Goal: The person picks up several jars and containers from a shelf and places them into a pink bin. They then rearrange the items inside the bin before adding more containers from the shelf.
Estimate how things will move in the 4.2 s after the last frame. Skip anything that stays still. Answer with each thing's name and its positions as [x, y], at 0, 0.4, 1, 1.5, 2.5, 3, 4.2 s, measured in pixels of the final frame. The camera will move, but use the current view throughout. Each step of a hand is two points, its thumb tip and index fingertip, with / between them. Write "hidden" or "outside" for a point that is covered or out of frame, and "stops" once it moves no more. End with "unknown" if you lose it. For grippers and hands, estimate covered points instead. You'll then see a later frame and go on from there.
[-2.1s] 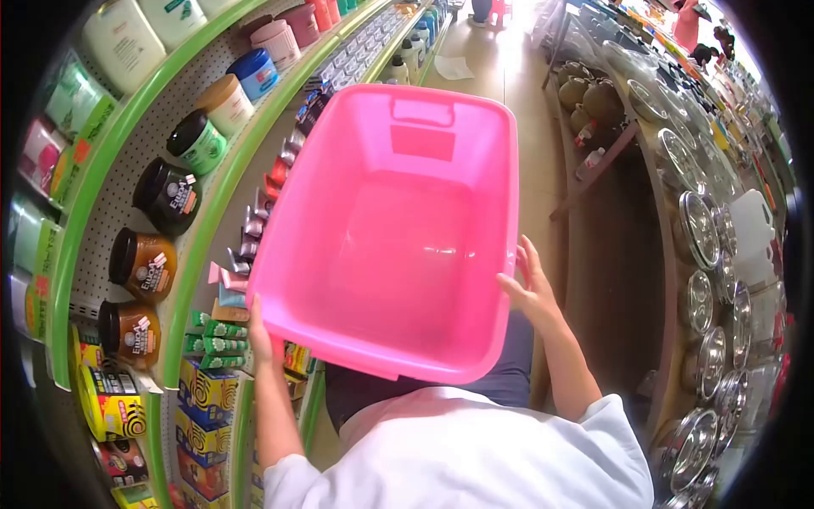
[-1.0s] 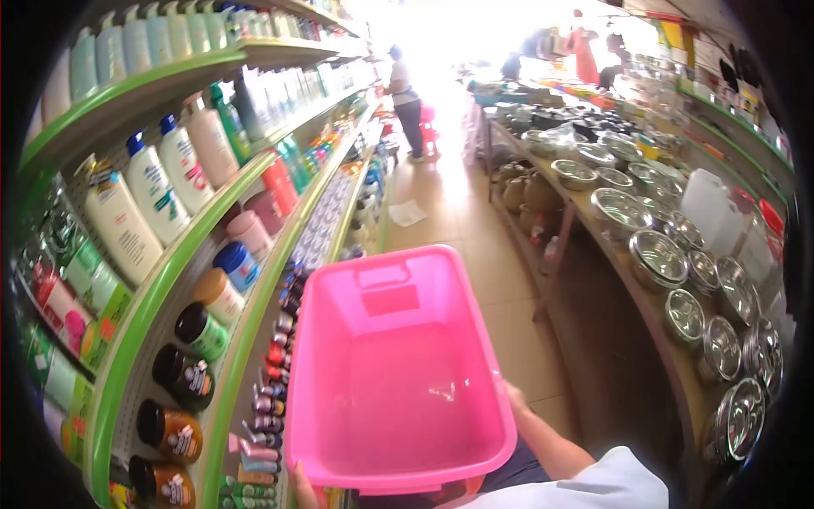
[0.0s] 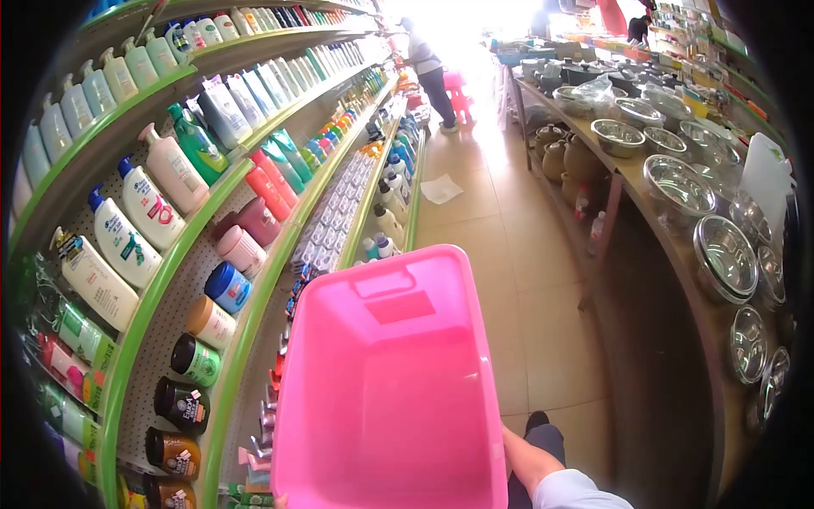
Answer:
left hand: [284, 494]/[292, 484] [303, 486]/[308, 476] [311, 481]/[313, 466] [296, 471]/[302, 459] unknown
right hand: [518, 358]/[499, 358] [538, 348]/[517, 345] [574, 419]/[545, 390] [485, 467]/[522, 414] [542, 451]/[556, 438] [535, 469]/[548, 453] [529, 466]/[545, 447]

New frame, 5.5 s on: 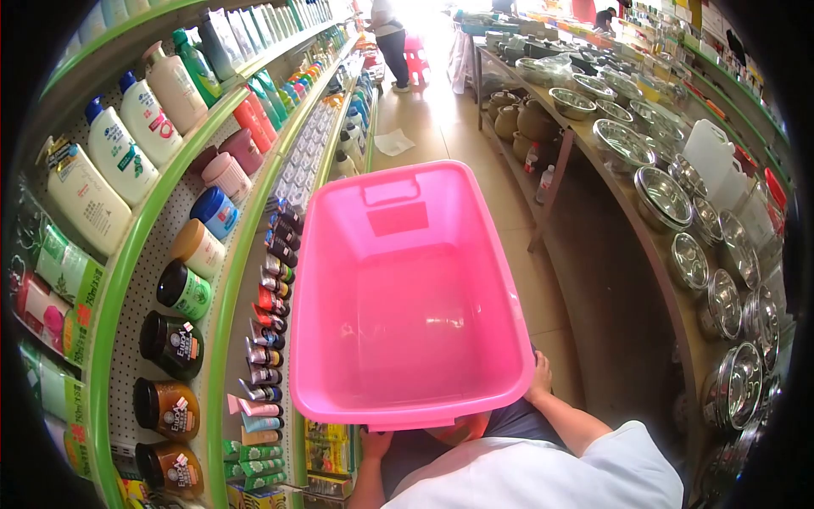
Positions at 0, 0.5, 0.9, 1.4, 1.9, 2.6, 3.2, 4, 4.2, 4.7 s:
amber jar with black lid: [169, 467] [169, 467] [169, 467] [169, 467] [169, 467] [171, 464] [174, 463] [184, 466] [223, 427] [394, 303]
left hand: [394, 425]/[372, 411] [396, 426]/[371, 412] [397, 426]/[369, 412] [397, 425]/[369, 411] [392, 428]/[368, 420] [170, 463]/[113, 439] [179, 472]/[133, 444] [214, 486]/[155, 477] [278, 455]/[192, 422] [404, 319]/[413, 272]

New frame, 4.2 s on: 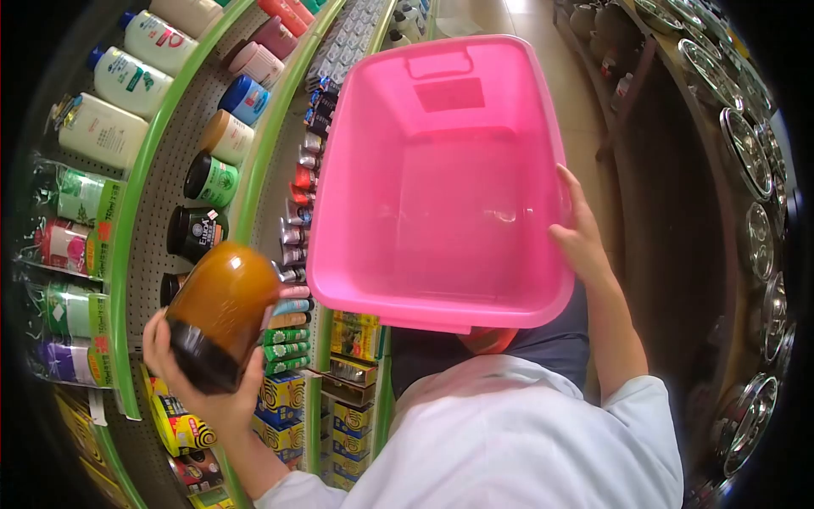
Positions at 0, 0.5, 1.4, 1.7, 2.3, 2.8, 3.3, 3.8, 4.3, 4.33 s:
amber jar with black lid: [220, 316] [435, 184] [420, 184] stops
amber jar with black lid: [173, 288] [173, 288] [173, 288] [173, 288] [173, 288] [192, 299] [174, 308] [196, 324] [462, 217] [467, 218]
left hand: [253, 349]/[160, 316] [437, 201]/[451, 149] [433, 216]/[445, 175] [326, 273]/[295, 246] [189, 316]/[145, 325] [185, 294]/[161, 296] [188, 307]/[149, 326] [219, 343]/[153, 344] [469, 257]/[457, 181] [472, 257]/[465, 185]
right hand: [550, 222]/[554, 166] [568, 234]/[558, 187] [566, 240]/[551, 194] [565, 241]/[552, 190] [563, 236]/[550, 186] [561, 236]/[554, 192] stops

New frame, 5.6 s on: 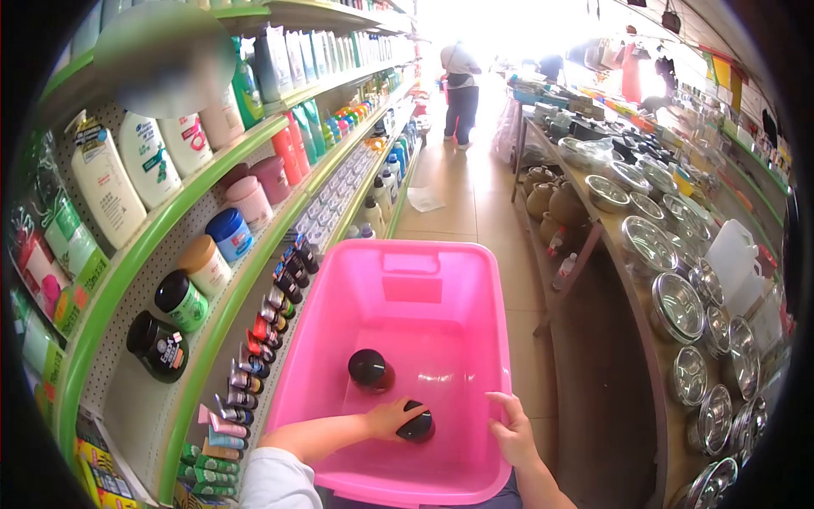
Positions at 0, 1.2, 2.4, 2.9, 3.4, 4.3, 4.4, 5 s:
amber jar with black lid: [416, 422] [377, 419] stops
black jar with black lid: [159, 346] [159, 346] hidden [159, 345] [161, 340] [153, 357] [150, 357] [168, 370]
left hand: [407, 443]/[429, 408] [364, 431]/[389, 404] unknown

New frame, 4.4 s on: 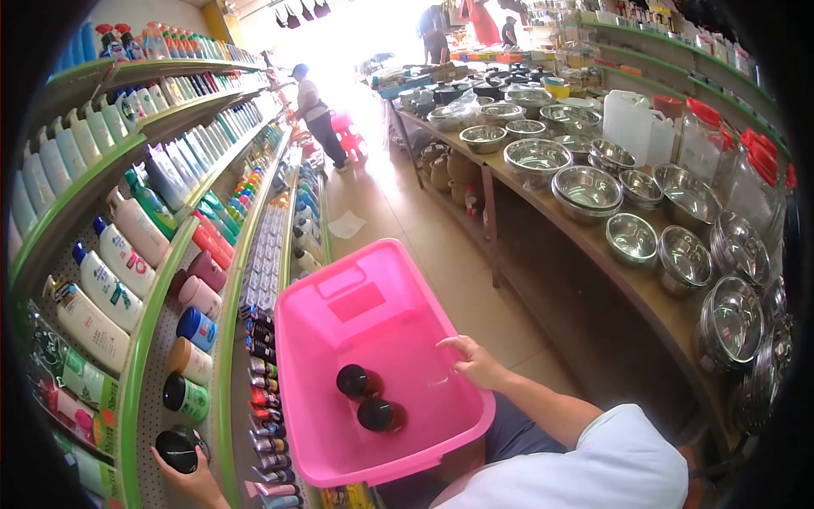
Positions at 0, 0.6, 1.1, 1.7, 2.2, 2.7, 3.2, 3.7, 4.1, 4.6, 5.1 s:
black jar with black lid: [182, 450] [194, 440] [340, 368] [410, 354] stops
left hand: [189, 452]/[151, 446] [210, 456]/[160, 441] [360, 381]/[322, 323] [416, 366]/[407, 331] [419, 365]/[401, 333] [329, 388]/[295, 365] [334, 393]/[303, 373] [338, 402]/[317, 383] stops
right hand: [454, 367]/[438, 346] [455, 368]/[438, 345] [456, 364]/[441, 344] [454, 363]/[439, 341] [456, 365]/[440, 343] [454, 365]/[440, 336] [418, 329]/[412, 296] [414, 311]/[414, 292] [413, 310]/[414, 293] [412, 314]/[413, 294] [410, 316]/[413, 295]

